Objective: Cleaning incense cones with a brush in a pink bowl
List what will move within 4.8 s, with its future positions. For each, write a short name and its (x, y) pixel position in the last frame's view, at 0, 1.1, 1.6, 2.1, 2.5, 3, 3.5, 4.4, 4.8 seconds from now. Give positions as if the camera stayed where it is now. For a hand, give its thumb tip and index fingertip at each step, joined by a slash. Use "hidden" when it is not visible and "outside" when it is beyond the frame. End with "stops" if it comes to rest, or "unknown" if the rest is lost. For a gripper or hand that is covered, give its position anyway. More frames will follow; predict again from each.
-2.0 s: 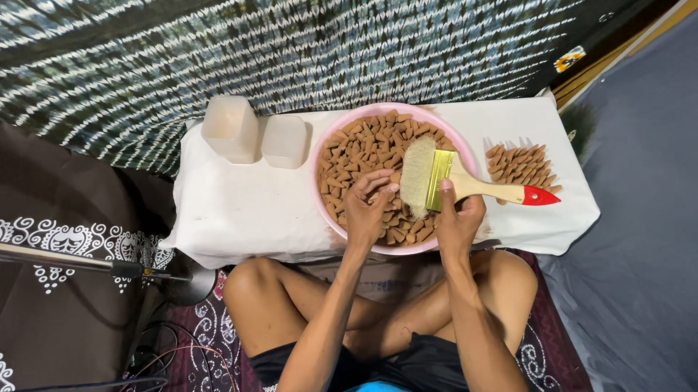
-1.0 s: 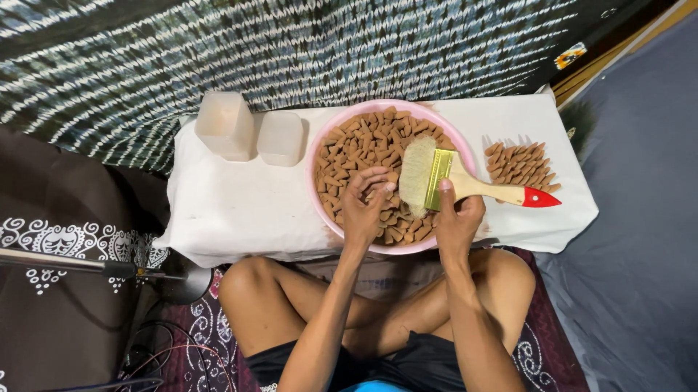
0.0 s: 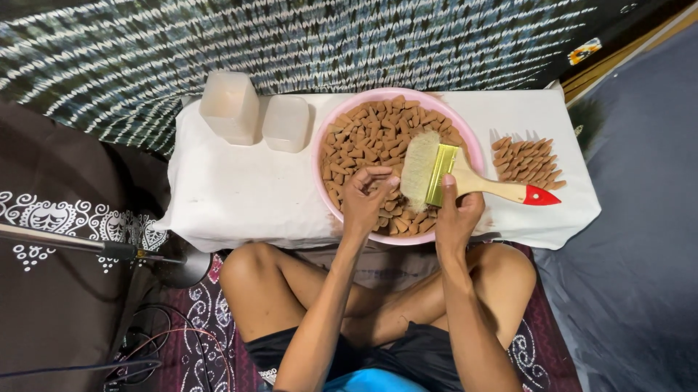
wide wooden paintbrush with red tip: (466, 180) (465, 178) (458, 180) (456, 183) (463, 181) (466, 177) (454, 171) (457, 182) (468, 184)
left hand: (399, 179)/(394, 168) (398, 178)/(391, 162) (390, 174)/(389, 160) (396, 178)/(389, 165) (391, 174)/(393, 165) (396, 179)/(386, 166) (393, 185)/(381, 150) (389, 173)/(385, 158) (400, 179)/(398, 169)
right hand: (446, 180)/(452, 171) (447, 182)/(451, 172) (438, 177)/(445, 167) (435, 182)/(439, 176) (445, 184)/(449, 178) (449, 176)/(450, 172) (443, 176)/(447, 182) (439, 183)/(440, 186) (448, 183)/(447, 182)

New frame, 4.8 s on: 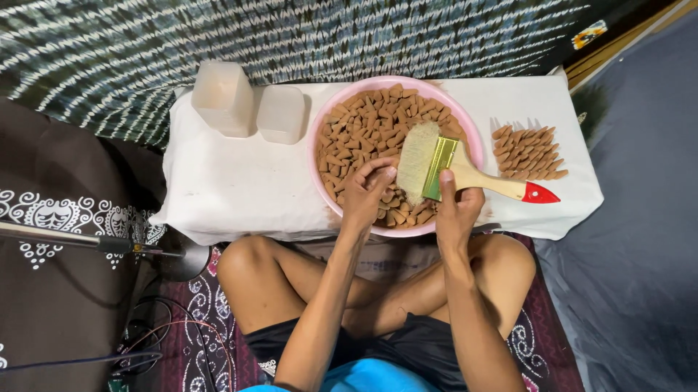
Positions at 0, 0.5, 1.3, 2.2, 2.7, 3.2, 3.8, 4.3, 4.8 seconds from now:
wide wooden paintbrush with red tip: (465, 174) (449, 173) (447, 173) (446, 175) (448, 174) (458, 174) (463, 180) (550, 192) (611, 205)
small brown incense cone: (393, 164) (386, 164) (386, 164) (387, 164) (388, 168) (388, 165) (403, 164) (490, 172) hidden
left hand: (395, 170)/(394, 159) (394, 170)/(388, 156) (393, 174)/(385, 159) (390, 169)/(385, 152) (392, 175)/(388, 162) (384, 166)/(386, 153) (402, 167)/(401, 155) (489, 167)/(490, 156) (525, 180)/(529, 179)
right hand: (444, 174)/(444, 173) (433, 170)/(434, 179) (429, 168)/(431, 176) (428, 173)/(431, 180) (434, 171)/(436, 173) (444, 173)/(442, 177) (445, 176)/(445, 185) (533, 186)/(533, 190) (602, 195)/(597, 196)

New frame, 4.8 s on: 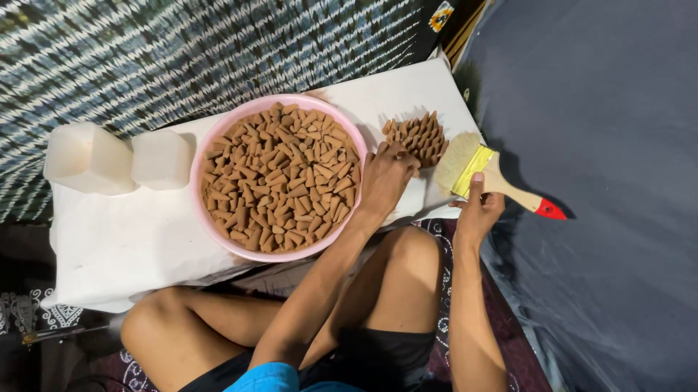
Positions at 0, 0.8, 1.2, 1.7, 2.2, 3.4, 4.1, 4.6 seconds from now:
wide wooden paintbrush with red tip: (492, 179) (476, 176) (388, 168) (322, 166) (351, 167) (303, 172) (298, 192) (304, 179)
small brown incense cone: hidden hidden hidden hidden (247, 204) (243, 196) (230, 186) (230, 188)
left hand: (411, 171)/(414, 169) (405, 171)/(403, 169) (280, 177)/(285, 176) (234, 201)/(240, 200) (247, 204)/(249, 200) (246, 197)/(245, 188) (236, 190)/(227, 176) (225, 188)/(227, 178)
right hand: (480, 171)/(479, 171) (463, 170)/(463, 168) (372, 166)/(375, 161) (323, 163)/(324, 157) (344, 165)/(342, 159) (283, 175)/(290, 169) (280, 196)/(293, 189) (288, 183)/(294, 177)

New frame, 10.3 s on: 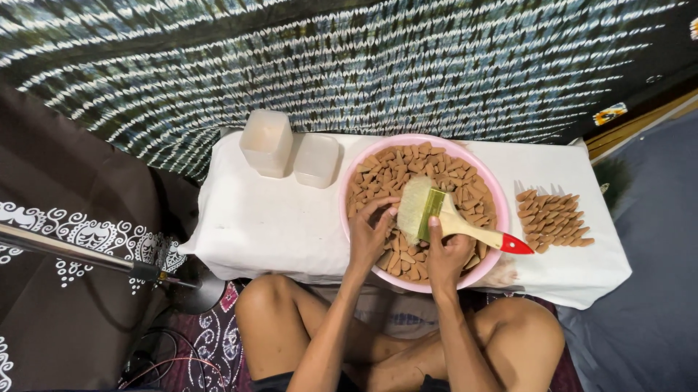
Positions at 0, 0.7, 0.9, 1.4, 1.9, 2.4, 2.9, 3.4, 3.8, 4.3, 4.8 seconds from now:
right hand: (434, 215)/(438, 217) (437, 214)/(438, 215) (441, 214)/(449, 210) (443, 213)/(444, 212) (442, 211)/(442, 214) (441, 216)/(445, 216) (440, 216)/(441, 217) (448, 218)/(453, 209) (445, 221)/(449, 212) (451, 218)/(451, 219) (450, 214)/(446, 219)

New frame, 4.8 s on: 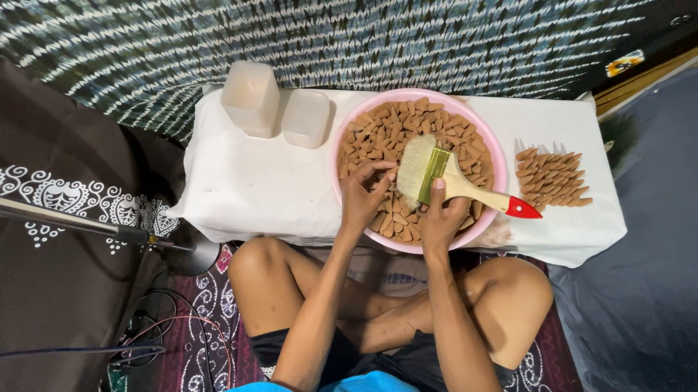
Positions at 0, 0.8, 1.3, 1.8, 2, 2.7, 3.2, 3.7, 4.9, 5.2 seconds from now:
wide wooden paintbrush with red tip: (456, 183) (465, 177) (467, 170) (470, 175) (468, 177) (459, 176) stops
small brown incense cone: (392, 171) (394, 172) (409, 162) (409, 163) (410, 167) (401, 167) stops
left hand: (396, 176)/(397, 164) (397, 176)/(393, 164) (411, 165)/(411, 152) (407, 165)/(410, 153) (408, 170)/(415, 159) (408, 170)/(404, 158) stops
right hand: (444, 175)/(439, 180) (448, 174)/(451, 170) (452, 170)/(458, 169) (454, 171)/(455, 172) (452, 178)/(459, 175) (445, 177)/(449, 179) stops

